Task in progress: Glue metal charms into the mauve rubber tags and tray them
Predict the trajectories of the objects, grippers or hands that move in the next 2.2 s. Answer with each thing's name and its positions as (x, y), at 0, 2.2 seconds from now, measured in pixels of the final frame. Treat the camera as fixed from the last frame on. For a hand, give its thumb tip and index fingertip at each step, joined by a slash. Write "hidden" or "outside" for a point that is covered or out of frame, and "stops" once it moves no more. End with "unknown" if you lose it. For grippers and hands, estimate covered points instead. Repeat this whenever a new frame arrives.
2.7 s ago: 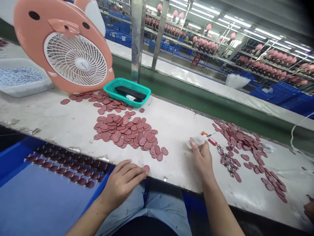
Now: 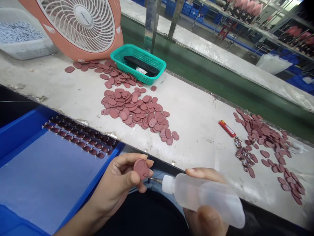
translucent glue bottle: (206, 197) (224, 162)
mauve oval rubber tag: (141, 168) (151, 143)
left hand: (141, 172)/(143, 160) (153, 151)/(148, 142)
right hand: (205, 210)/(191, 174) (258, 165)/(213, 148)

